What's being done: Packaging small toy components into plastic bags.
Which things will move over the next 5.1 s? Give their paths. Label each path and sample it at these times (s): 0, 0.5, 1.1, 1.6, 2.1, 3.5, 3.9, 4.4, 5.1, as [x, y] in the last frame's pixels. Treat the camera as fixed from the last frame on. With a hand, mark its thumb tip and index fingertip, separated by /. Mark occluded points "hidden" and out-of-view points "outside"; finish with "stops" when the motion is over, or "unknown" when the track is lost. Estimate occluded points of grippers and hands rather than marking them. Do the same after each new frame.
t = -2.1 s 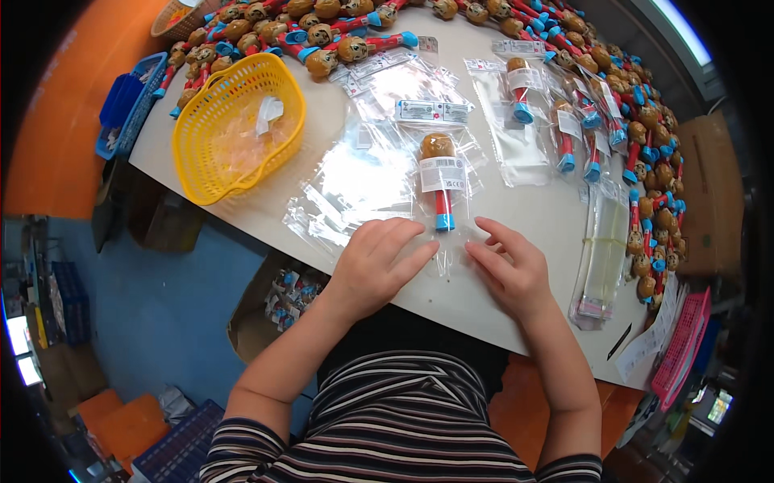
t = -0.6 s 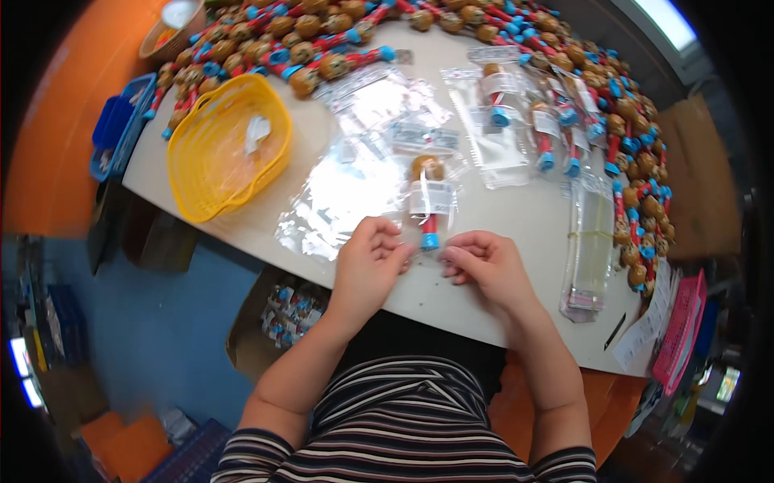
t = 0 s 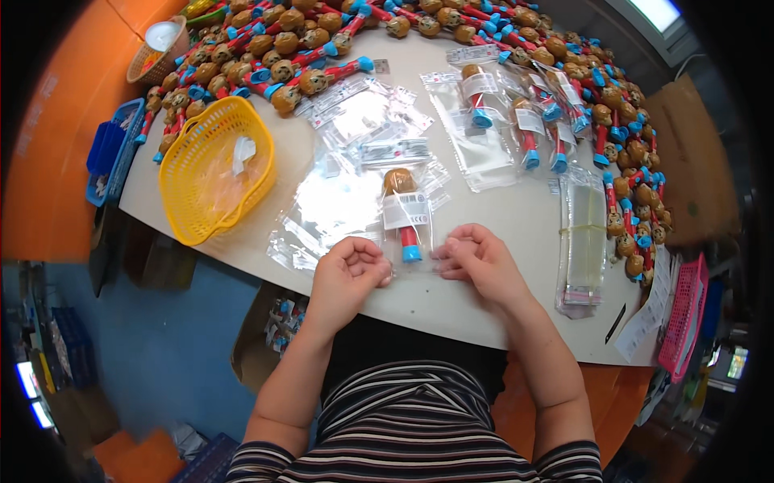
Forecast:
bagged toy with brown head and red handle: [405, 211] [487, 148] [523, 93] stops
clear plastic bag with label: hidden [377, 147] [376, 151] [397, 174] [402, 191] [396, 188] [402, 184] [385, 197] [392, 196]
toy with brown head and red handle: hidden hidden hidden hidden hidden [464, 252] [470, 252] [466, 243] [442, 250]
left hand: [391, 268]/[382, 258] [401, 267]/[394, 249] [391, 201]/[388, 194] [422, 230]/[412, 217] [407, 229]/[404, 224] [407, 230]/[403, 224] [414, 234]/[407, 232] [423, 241]/[421, 234] [455, 254]/[462, 246]
right hand: [446, 242]/[442, 237] [512, 189]/[514, 157] [494, 163]/[494, 164] [425, 199]/[428, 216] [414, 211]/[430, 232] [502, 276]/[505, 267] [497, 285]/[506, 279] [486, 274]/[494, 273] [467, 282]/[476, 285]

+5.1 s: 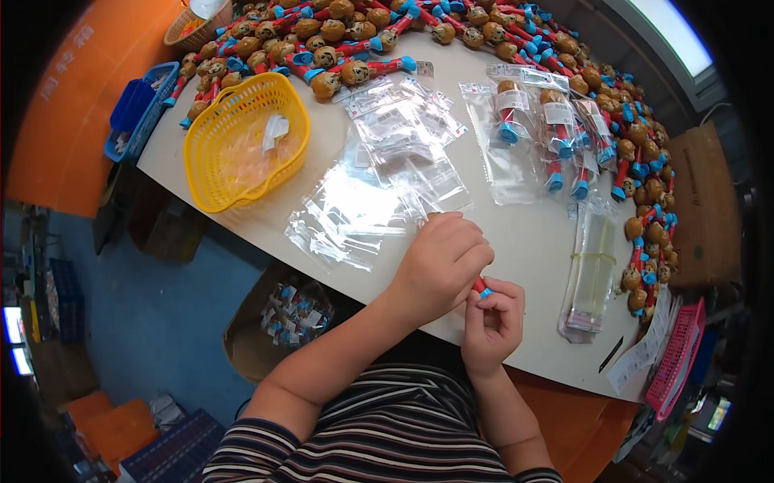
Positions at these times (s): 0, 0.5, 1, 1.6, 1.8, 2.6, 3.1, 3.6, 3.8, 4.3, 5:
clear plastic bag with label: [422, 194] [421, 212] [423, 219] [435, 220] [433, 221] [432, 224] [441, 222] [449, 221] [448, 221] [448, 221] [453, 225]
toy with brown head and red handle: [460, 256] [442, 256] [429, 241] [438, 221] [437, 217] [430, 224] [437, 218] [448, 219] [447, 217] [447, 217] [451, 225]
left hand: [474, 261]/[482, 253] [453, 267]/[456, 261] [439, 284]/[444, 278] [449, 298]/[456, 288] [446, 295]/[454, 284] [456, 305]/[463, 296] [375, 276]/[368, 279] [244, 132]/[238, 123] [244, 163]/[238, 154] [406, 285]/[427, 271] [414, 282]/[416, 276]
right hand: [479, 290]/[488, 295] [462, 296]/[468, 276] [440, 299]/[455, 281] [451, 276]/[472, 249] [451, 273]/[469, 248] [471, 282]/[463, 285] [481, 272]/[475, 277] [482, 291]/[479, 293] [495, 294]/[499, 283] [474, 297]/[468, 283] [477, 289]/[481, 287]

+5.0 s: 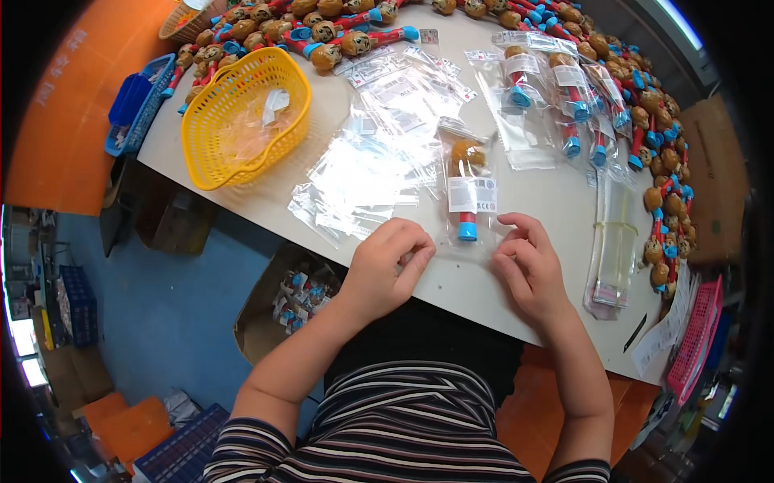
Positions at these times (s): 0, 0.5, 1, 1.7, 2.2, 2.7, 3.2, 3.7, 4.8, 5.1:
clear plastic bag with label: [469, 191] [470, 202] [473, 202] [606, 89] [601, 81] stops
toy with brown head and red handle: [467, 191] [469, 201] [471, 201] [607, 91] [600, 85] stops
clear plastic bag with label: hidden hidden [414, 111] [427, 124] [425, 127] [428, 128] [437, 148] [441, 161] [439, 175] [432, 176]
left hand: [430, 255]/[432, 248] [438, 247]/[434, 253] [460, 240]/[449, 221] [448, 196]/[446, 170] [443, 182]/[438, 169] [458, 196]/[456, 186] [469, 218]/[466, 197] [442, 204]/[446, 190] [471, 217]/[469, 211] [474, 215]/[473, 209]
right hand: [499, 261]/[502, 258] [498, 256]/[497, 268] [495, 242]/[495, 243] [627, 100]/[626, 107] [501, 186]/[493, 207] [492, 180]/[468, 203] [477, 188]/[472, 210] [462, 206]/[465, 221] [548, 267]/[550, 262] [524, 266]/[529, 263]

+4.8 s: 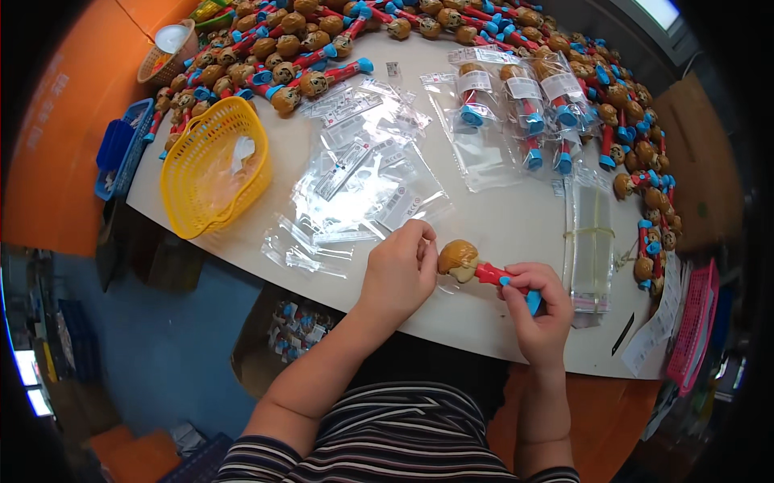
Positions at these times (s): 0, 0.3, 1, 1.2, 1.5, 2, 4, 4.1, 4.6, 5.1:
clear plastic bag with label: [397, 208] [390, 210] [395, 208] [391, 214] [389, 221] [389, 230] [400, 222] [401, 220] [440, 212] [427, 209]
toy with brown head and red handle: [487, 273] [471, 270] [451, 265] [449, 263] [411, 260] [393, 238] [392, 234] [394, 232] [427, 221] [418, 218]
left hand: [432, 244]/[429, 239] [434, 243]/[433, 237] [438, 255]/[439, 241] [437, 261]/[438, 248] [445, 278]/[447, 266] [433, 297]/[436, 285] [438, 316]/[439, 302] [435, 313]/[434, 303] [196, 156]/[196, 157] [341, 261]/[353, 245]
right hand: [512, 286]/[513, 281] [488, 287]/[492, 284] [475, 303]/[491, 275] [470, 309]/[486, 285] [451, 302]/[469, 284] [441, 286]/[456, 255] [453, 290]/[430, 300] [452, 288]/[431, 297] [458, 287]/[440, 301] [477, 281]/[480, 264]

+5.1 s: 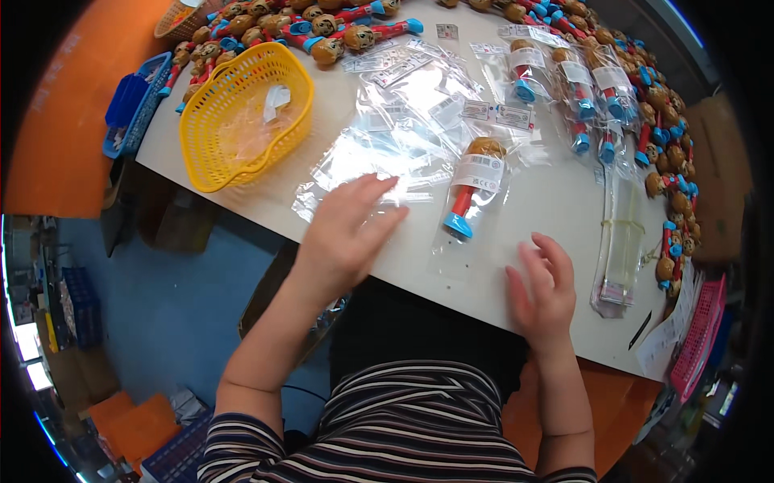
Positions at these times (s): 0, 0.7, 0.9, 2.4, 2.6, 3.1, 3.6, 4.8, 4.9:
clear plastic bag with label: [478, 179] [496, 180] [500, 187] [495, 210] [488, 215] [472, 224] [469, 216] [636, 94] [636, 94]
toy with brown head and red handle: [472, 187] [488, 190] [492, 196] [495, 225] [489, 227] [478, 234] [470, 224] [636, 101] [636, 101]
left hand: [384, 226]/[401, 210] [458, 263]/[468, 248] [463, 266]/[465, 255] [517, 199]/[504, 178] [519, 214]/[502, 185] [448, 177]/[459, 167] [398, 160]/[451, 142] [484, 202]/[476, 167] [495, 204]/[498, 179]
right hand: [522, 260]/[528, 242] [512, 264]/[513, 253] [520, 268]/[518, 259] [518, 284]/[543, 242] [516, 261]/[536, 236] [487, 281]/[534, 252] [482, 270]/[513, 240] [653, 134]/[656, 126] [610, 163]/[603, 157]

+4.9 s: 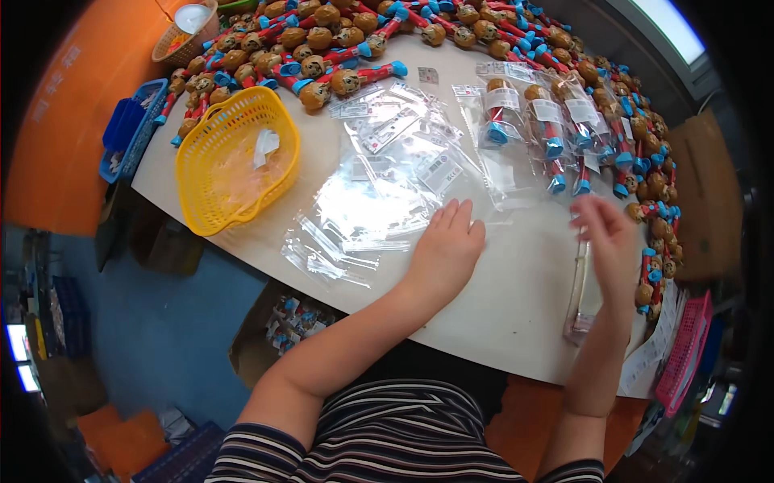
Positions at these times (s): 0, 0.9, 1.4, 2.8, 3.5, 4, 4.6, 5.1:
clear plastic bag with label: [438, 173] [459, 208] [462, 221] [458, 234] [452, 238] [460, 235] [474, 248] [477, 243]
toy with brown head and red handle: hidden hidden hidden [628, 268] [538, 309] [511, 306] [483, 294] [485, 275]
left hand: [472, 245]/[475, 222] [476, 269]/[477, 263] [495, 280]/[490, 260] [471, 276]/[479, 269] [478, 275]/[481, 274] [489, 279]/[493, 275] [501, 303]/[502, 299] [498, 306]/[498, 301]
right hand: [583, 203]/[578, 195] [495, 255]/[478, 259] [499, 253]/[489, 258] [633, 297]/[628, 292] [573, 329]/[561, 324] [541, 323]/[527, 317] [511, 319]/[496, 310] [488, 324]/[505, 313]

